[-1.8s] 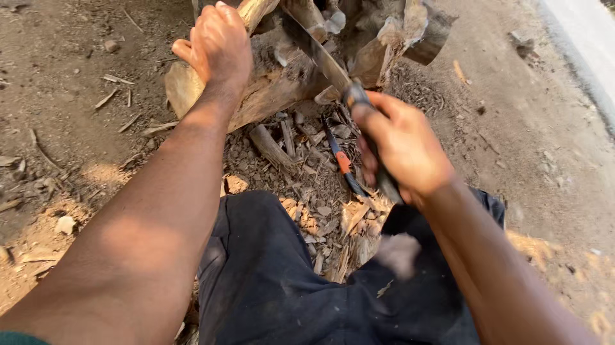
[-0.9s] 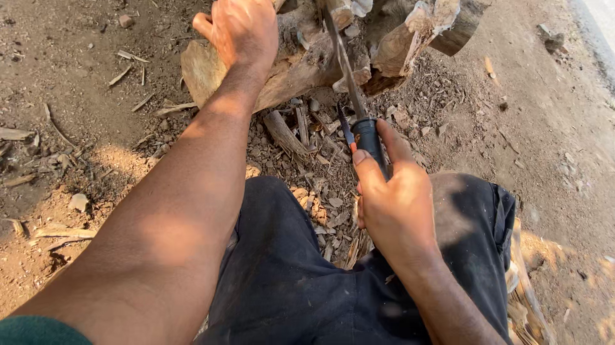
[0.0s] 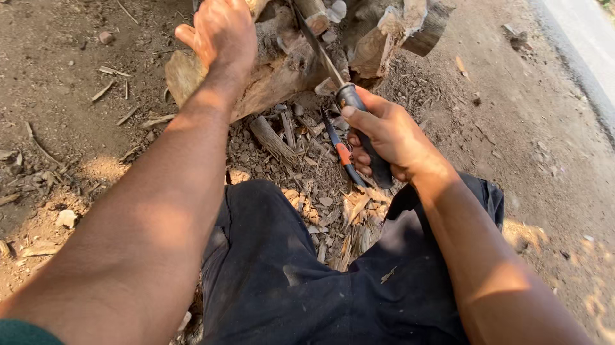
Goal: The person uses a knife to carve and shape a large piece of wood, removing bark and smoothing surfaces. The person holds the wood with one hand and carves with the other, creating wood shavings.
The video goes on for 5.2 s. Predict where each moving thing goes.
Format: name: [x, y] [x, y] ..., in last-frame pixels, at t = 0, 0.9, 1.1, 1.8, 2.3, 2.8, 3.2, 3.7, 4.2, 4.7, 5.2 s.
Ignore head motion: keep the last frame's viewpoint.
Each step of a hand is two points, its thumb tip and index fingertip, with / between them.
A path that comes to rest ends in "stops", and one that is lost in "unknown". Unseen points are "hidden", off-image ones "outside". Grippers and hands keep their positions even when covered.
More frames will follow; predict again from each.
long knife with black handle: [341, 86] [310, 76] [302, 74] [337, 58] [360, 48] [389, 88] [398, 143] [372, 147] [381, 80] [360, 86] [317, 166]
left hand: outside/[243, 13] outside/[232, 15] outside/[228, 11] outside [212, 16]/[199, 11] outside/[197, 18] [223, 16]/[219, 30] [203, 9]/[199, 7] [88, 7]/[92, 22] [156, 2]/[171, 26] [93, 51]/[119, 71]
right hand: [348, 109]/[343, 97] [331, 79]/[349, 45] [309, 133]/[331, 84] [338, 82]/[344, 20] [379, 114]/[386, 72] [402, 137]/[417, 74] [430, 204]/[431, 177] [401, 228]/[412, 188] [377, 117]/[401, 63] [383, 145]/[376, 96] [355, 230]/[354, 183]

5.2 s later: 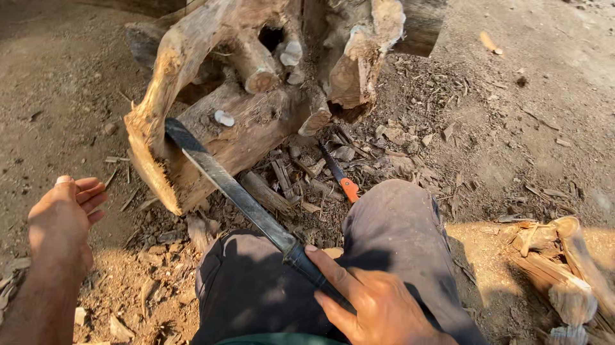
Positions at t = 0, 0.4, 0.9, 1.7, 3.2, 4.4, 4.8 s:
long knife with black handle: [272, 231] [268, 152] [252, 102] [290, 192] [375, 147] [337, 70] [347, 75]
left hand: [64, 169]/[98, 173] [165, 141]/[119, 124] [173, 141]/[140, 118] [171, 167]/[142, 163] [135, 34]/[138, 60] [134, 37]/[146, 58] [129, 39]/[146, 62]
right hand: [323, 295]/[315, 242] [303, 218]/[309, 173] [254, 131]/[264, 110] [317, 250]/[324, 227] [389, 197]/[385, 196] [344, 93]/[355, 100] [350, 100]/[348, 109]

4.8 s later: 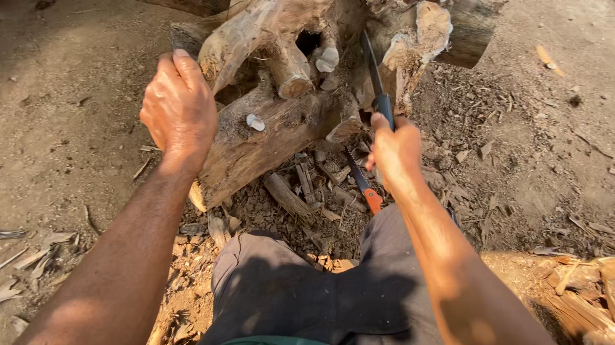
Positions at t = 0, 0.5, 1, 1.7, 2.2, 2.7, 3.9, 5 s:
long knife with black handle: [380, 94] [367, 80] [352, 75] [380, 91] [371, 103] [373, 121] [384, 101] [358, 92]
left hand: [176, 57]/[189, 76] [182, 64]/[195, 85] [181, 64]/[187, 75] [183, 66]/[191, 76] [183, 64]/[188, 71] [184, 62]/[190, 81] [181, 70]/[189, 78] [181, 62]/[190, 70]
right hand: [380, 119]/[377, 128] [373, 105]/[380, 95] [358, 105]/[370, 83] [380, 129]/[387, 109] [373, 139]/[383, 124] [372, 157]/[382, 132] [387, 141]/[398, 114] [354, 125]/[369, 101]

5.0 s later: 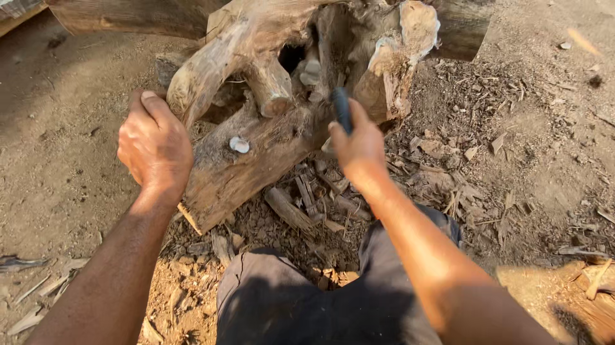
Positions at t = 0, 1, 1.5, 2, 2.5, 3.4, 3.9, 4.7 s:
long knife with black handle: [338, 93] [364, 82] [374, 88] [364, 89] [361, 111] [324, 88] [353, 90] [338, 105]
left hand: [146, 90]/[161, 95] [146, 94]/[157, 102] [150, 95]/[164, 112] [146, 99]/[165, 112] [151, 100]/[167, 106] [150, 94]/[163, 107] [156, 98]/[165, 110] [153, 104]/[168, 116]
right hand: [337, 129]/[353, 101] [365, 108]/[371, 92] [383, 129]/[390, 104] [360, 118]/[366, 111] [365, 140]/[374, 118] [322, 121]/[342, 99] [359, 126]/[367, 95] [338, 149]/[348, 119]

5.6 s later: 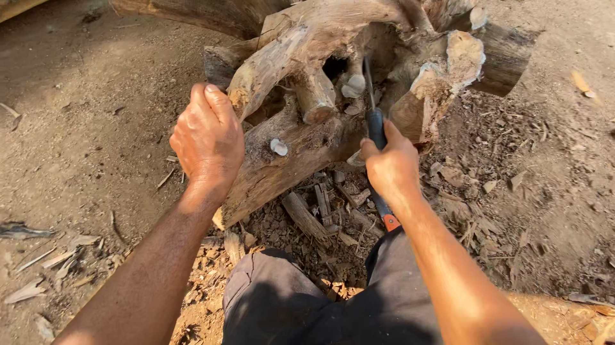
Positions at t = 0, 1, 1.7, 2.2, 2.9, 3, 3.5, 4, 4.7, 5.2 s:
long knife with black handle: [373, 108] [374, 104] [375, 110] [378, 127] [385, 141] [381, 145] [403, 113] [414, 106] [404, 149] [383, 125]
right hand: [366, 145]/[387, 121] [360, 143]/[379, 121] [367, 150]/[389, 121] [365, 158]/[375, 143] [383, 160]/[377, 166] [380, 154]/[372, 162] [394, 155]/[394, 152] [422, 123]/[420, 121] [397, 201]/[419, 173] [386, 153]/[401, 127]

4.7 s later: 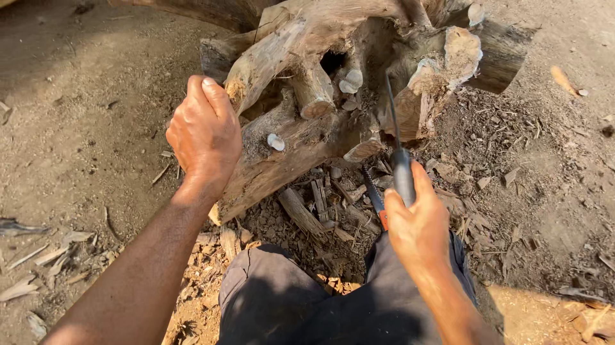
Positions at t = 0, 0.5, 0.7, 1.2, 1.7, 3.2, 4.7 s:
long knife with black handle: [399, 146] [379, 122] [376, 124] [390, 119] [396, 130] [388, 97] [465, 119]
right hand: [392, 197]/[414, 170] [381, 150]/[396, 125] [376, 166]/[392, 134] [390, 153]/[399, 138] [386, 152]/[390, 145] [385, 133]/[404, 110] [487, 145]/[476, 151]

